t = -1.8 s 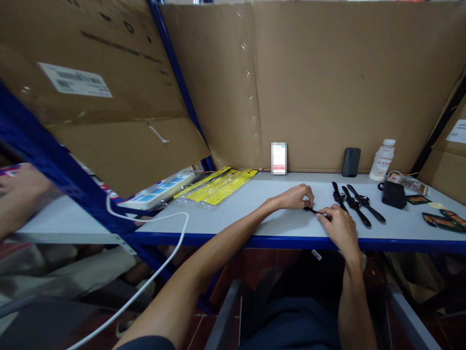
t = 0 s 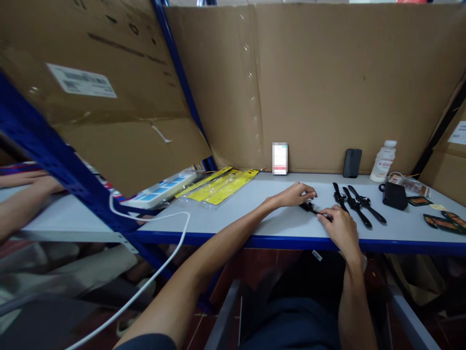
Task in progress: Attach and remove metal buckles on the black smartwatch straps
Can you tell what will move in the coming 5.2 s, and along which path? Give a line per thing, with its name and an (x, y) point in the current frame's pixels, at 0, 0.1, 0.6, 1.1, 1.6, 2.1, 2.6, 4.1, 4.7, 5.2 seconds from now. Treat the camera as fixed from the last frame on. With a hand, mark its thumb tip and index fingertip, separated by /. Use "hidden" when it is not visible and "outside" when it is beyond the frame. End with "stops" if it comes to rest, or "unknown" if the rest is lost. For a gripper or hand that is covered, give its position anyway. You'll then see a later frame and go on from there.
left hand: (316, 194)/(317, 199) (317, 195)/(318, 201) (318, 189)/(317, 198) (316, 194)/(315, 194) (310, 185)/(311, 187) (278, 162)/(281, 141) (276, 164)/(273, 157) (283, 153)/(274, 158) stops

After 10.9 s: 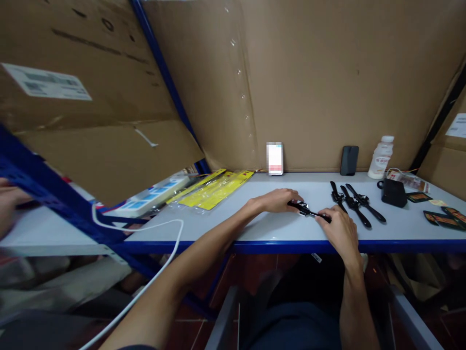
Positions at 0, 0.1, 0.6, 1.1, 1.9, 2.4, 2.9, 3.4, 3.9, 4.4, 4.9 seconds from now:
left hand: (298, 211)/(303, 206) (298, 210)/(301, 207) (302, 203)/(309, 200) (305, 204)/(309, 204) (300, 199)/(306, 201) (299, 217)/(300, 217) (303, 214)/(302, 211) (303, 206)/(304, 208) (307, 210)/(311, 206) (306, 204)/(309, 204) (309, 209)/(305, 211)

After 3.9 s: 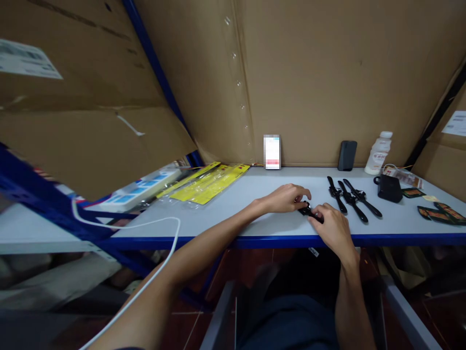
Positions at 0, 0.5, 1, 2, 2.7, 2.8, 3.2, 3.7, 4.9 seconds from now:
left hand: (305, 205)/(309, 201) (305, 199)/(307, 199) (307, 204)/(303, 206) (298, 200)/(299, 204) (300, 198)/(300, 204) (304, 200)/(304, 206) (299, 200)/(301, 206) (301, 202)/(306, 206) (301, 203)/(308, 204)

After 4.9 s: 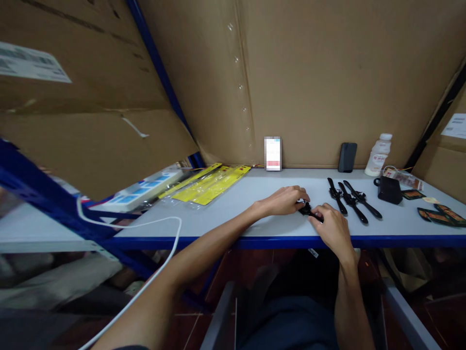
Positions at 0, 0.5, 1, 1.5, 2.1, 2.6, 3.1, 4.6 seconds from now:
left hand: (302, 204)/(309, 205) (301, 204)/(313, 204) (300, 205)/(312, 209) (299, 203)/(311, 200) (293, 205)/(305, 205) (298, 210)/(307, 204) (297, 211)/(305, 205) (300, 194)/(300, 197)
right hand: (311, 216)/(310, 215) (312, 216)/(310, 214) (311, 217)/(310, 215) (312, 216)/(310, 210) (315, 214)/(312, 206) (316, 213)/(312, 206) (315, 215)/(311, 205) (316, 214)/(312, 212)

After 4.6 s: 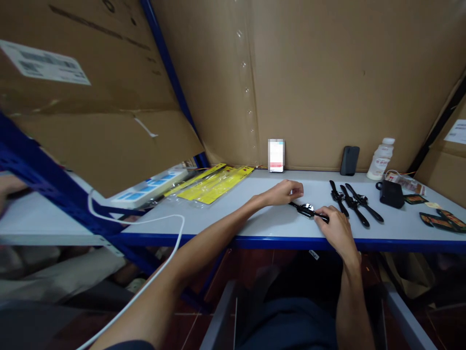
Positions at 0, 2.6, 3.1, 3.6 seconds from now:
black smartwatch: (307, 210) (303, 196) stops
white plastic bottle: (381, 160) hidden (338, 181) (319, 306)
left hand: (302, 195)/(302, 199) (304, 198)/(314, 194) (364, 219)/(345, 168) outside/(347, 312)

